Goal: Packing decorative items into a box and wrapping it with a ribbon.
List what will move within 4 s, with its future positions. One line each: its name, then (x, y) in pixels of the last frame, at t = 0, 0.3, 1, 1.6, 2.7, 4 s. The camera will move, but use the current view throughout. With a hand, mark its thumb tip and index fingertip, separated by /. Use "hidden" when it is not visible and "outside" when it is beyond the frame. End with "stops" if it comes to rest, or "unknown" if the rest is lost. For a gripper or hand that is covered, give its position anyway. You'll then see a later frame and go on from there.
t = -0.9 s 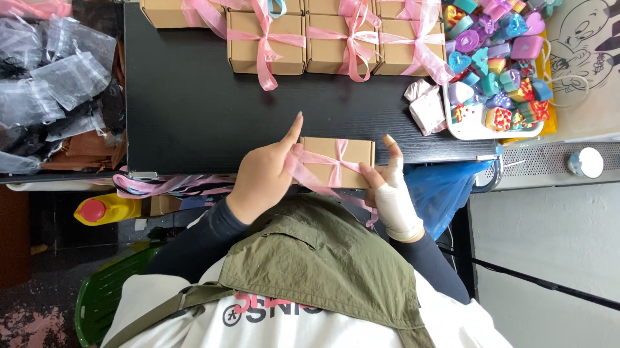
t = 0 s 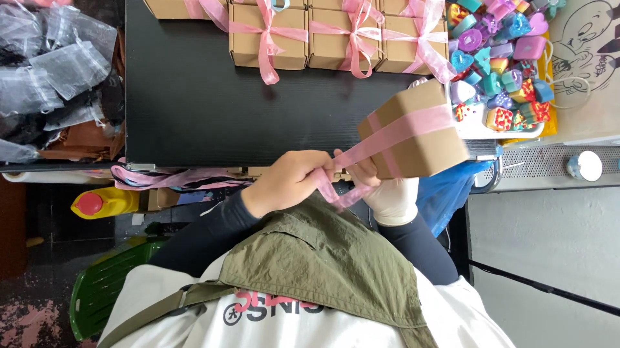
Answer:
small brown cardboard box: (413, 132) (423, 129) (354, 157) (312, 144) (306, 141) (307, 142)
sheer pink ribbon: (373, 147) (384, 146) (357, 162) (314, 145) (331, 145) (308, 135)
left hand: (321, 173)/(329, 174) (330, 172)/(338, 176) (292, 153)/(313, 133) (303, 142)/(284, 104) (340, 199)/(336, 162) (269, 99)/(264, 85)
right hand: (398, 150)/(371, 134) (401, 135)/(374, 108) (402, 160)/(418, 119) (352, 145)/(373, 99) (340, 138)/(330, 113) (340, 138)/(330, 116)

